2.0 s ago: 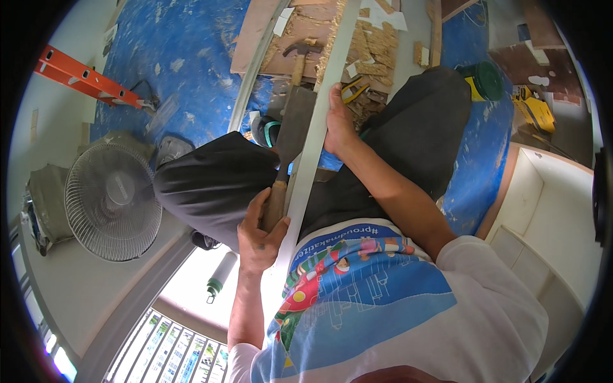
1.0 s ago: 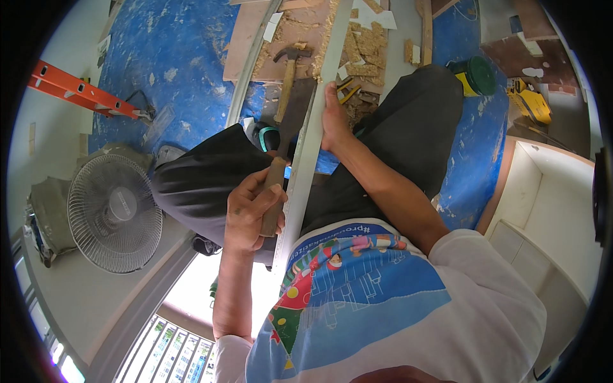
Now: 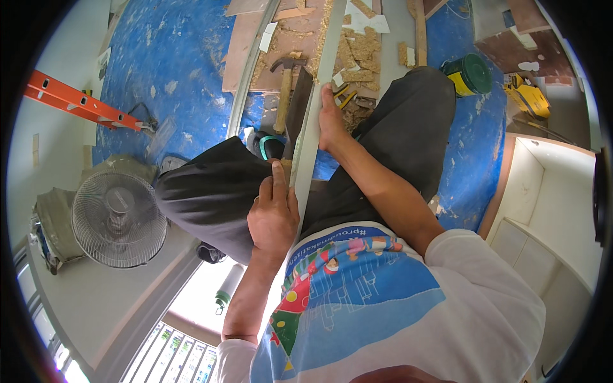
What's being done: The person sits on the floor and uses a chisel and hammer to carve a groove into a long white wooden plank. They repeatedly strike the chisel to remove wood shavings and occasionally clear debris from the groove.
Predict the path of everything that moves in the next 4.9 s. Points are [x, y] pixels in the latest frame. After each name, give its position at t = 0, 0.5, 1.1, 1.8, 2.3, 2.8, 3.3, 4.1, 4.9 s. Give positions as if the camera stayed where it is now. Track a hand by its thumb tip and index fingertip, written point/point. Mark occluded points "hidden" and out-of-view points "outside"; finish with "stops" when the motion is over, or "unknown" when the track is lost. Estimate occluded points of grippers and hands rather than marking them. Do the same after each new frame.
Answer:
wide chisel with wooden handle: [292, 132] [290, 122] [308, 125] [295, 118] [302, 121] [291, 116] [310, 123] [285, 103] [280, 141]
long white plank: [309, 129] [311, 128] [318, 115] [311, 121] [313, 120] [307, 118] [318, 115] [307, 126] [305, 128]
left hand: [290, 191]/[274, 164] [290, 176]/[273, 151] [303, 192]/[301, 161] [297, 179]/[279, 147] [304, 181]/[288, 156] [289, 170]/[272, 141] [309, 195]/[294, 161] [289, 183]/[269, 153] [287, 204]/[265, 176]

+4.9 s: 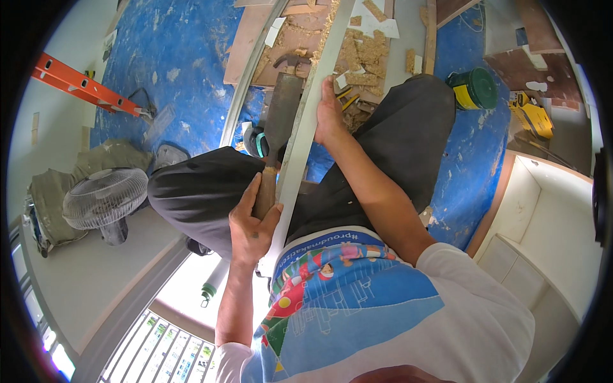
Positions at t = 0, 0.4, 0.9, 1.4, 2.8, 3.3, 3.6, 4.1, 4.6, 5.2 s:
wide chisel with wooden handle: [276, 142] [280, 130] [285, 125] [283, 132] [283, 129] [283, 114] [286, 117] [285, 106] [289, 110] [286, 73]
long white plank: [304, 129] [305, 132] [307, 129] [305, 133] [306, 128] [304, 128] [306, 126] [306, 127] [306, 124] [303, 111]
left hand: [278, 206]/[259, 176] [277, 188]/[263, 159] [281, 188]/[266, 160] [281, 188]/[265, 159] [273, 190]/[263, 161] [277, 172]/[267, 144] [279, 175]/[272, 146] [277, 162]/[266, 133] [289, 174]/[278, 146] [284, 115]/[271, 86]
right hand: [331, 76]/[303, 82] [330, 77]/[304, 84] [330, 80]/[304, 86] [328, 80]/[303, 86] [327, 78]/[304, 85] [326, 76]/[305, 89] [326, 77]/[304, 87] [327, 76]/[307, 85] [327, 74]/[304, 82] [317, 97]/[294, 100]

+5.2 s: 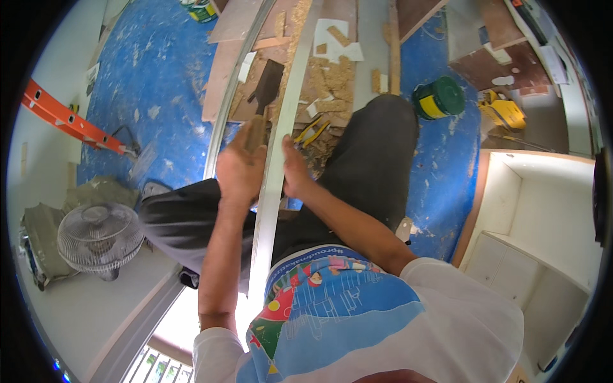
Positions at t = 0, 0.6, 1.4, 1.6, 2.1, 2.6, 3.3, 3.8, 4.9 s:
wide chisel with wooden handle: [262, 105] [262, 178] [269, 132] [268, 130] [267, 121] [266, 124] [266, 138] [257, 171] [266, 132]
long white plank: [281, 139] [289, 158] [284, 152] [282, 152] [283, 149] [283, 137] [282, 152] [279, 157] [279, 159]
left hand: [263, 145]/[249, 119] [258, 241]/[242, 215] [269, 186]/[253, 160] [270, 186]/[255, 160] [263, 173]/[252, 145] [262, 173]/[251, 146] [262, 202]/[247, 173] [254, 225]/[239, 198] [262, 189]/[248, 165]
right hand: [292, 125]/[272, 129] [308, 113]/[276, 119] [299, 113]/[277, 126] [297, 114]/[277, 127] [299, 108]/[277, 124] [297, 116]/[273, 127] stops

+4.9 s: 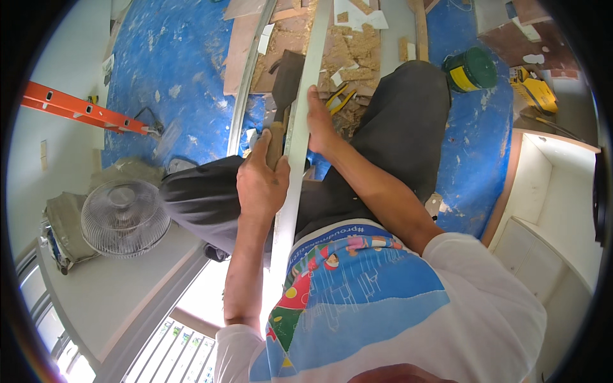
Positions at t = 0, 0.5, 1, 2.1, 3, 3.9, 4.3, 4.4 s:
wide chisel with wooden handle: [282, 106] [278, 134] [278, 119] [278, 111] [281, 112] [293, 55] [269, 124] [267, 136]
long white plank: [300, 134] [301, 134] [299, 133] [298, 134] [300, 129] [300, 121] [299, 132] [299, 133]
left hand: [280, 165]/[264, 141] [274, 192]/[260, 167] [281, 171]/[262, 147] [281, 166]/[264, 141] [283, 163]/[266, 139] [291, 98]/[274, 78] [269, 182]/[252, 158] [268, 195]/[250, 169]

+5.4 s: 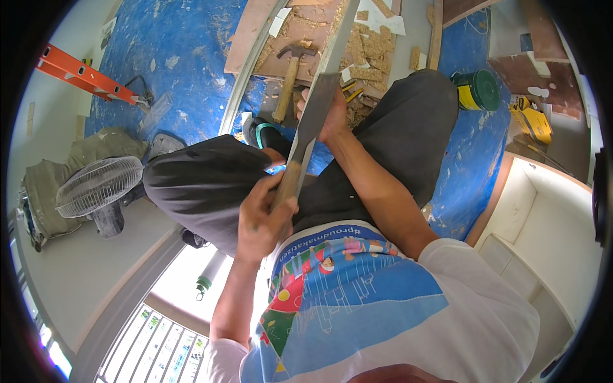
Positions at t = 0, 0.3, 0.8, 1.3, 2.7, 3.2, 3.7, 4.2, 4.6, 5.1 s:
wide chisel with wooden handle: [304, 139] [300, 146] [302, 133] [309, 128] [280, 141] [278, 151] [287, 130] [298, 94] [298, 91] [291, 106]
long white plank: [313, 132] [314, 128] [312, 126] [315, 120] [306, 126] [303, 133] [304, 129] [305, 122] [306, 120] [305, 125]
left hand: [290, 202]/[283, 176] [288, 202]/[282, 178] [289, 189]/[284, 166] [292, 189]/[285, 165] [273, 209]/[259, 183] [267, 212]/[259, 190] [279, 188]/[276, 159] [287, 157]/[284, 125] [289, 153]/[283, 122] [287, 163]/[273, 137]
right hand: [338, 76]/[314, 90] [334, 74]/[318, 89] [330, 76]/[314, 88] [334, 71]/[315, 83] [333, 74]/[305, 78] [332, 73]/[308, 77] [330, 75]/[303, 81] stops

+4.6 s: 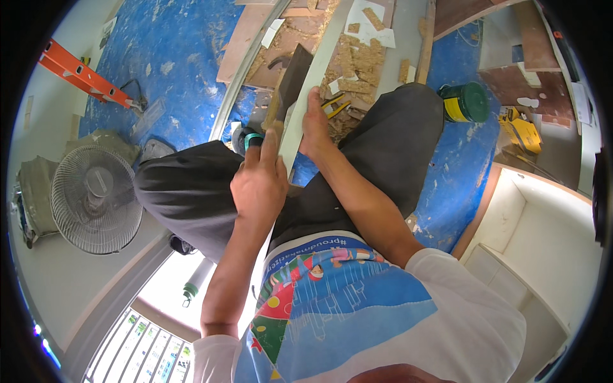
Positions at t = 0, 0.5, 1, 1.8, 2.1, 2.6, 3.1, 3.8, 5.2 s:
wide chisel with wooden handle: [284, 103] [278, 119] [257, 112] [266, 147] [276, 114] [289, 82] [286, 84] [283, 104] [290, 81]
left hand: [274, 164]/[269, 134] [272, 174]/[260, 148] [257, 168]/[243, 150] [258, 204]/[243, 183] [269, 166]/[257, 145] [282, 127]/[270, 110] [277, 135]/[266, 111] [279, 146]/[266, 123] [280, 129]/[281, 104]
right hand: [317, 88]/[291, 96] [318, 87]/[292, 92] [319, 86]/[293, 90] [318, 86]/[292, 92] [317, 87]/[292, 93] [319, 87]/[293, 95] [317, 84]/[293, 93] [317, 87]/[292, 93] [324, 80]/[298, 85]

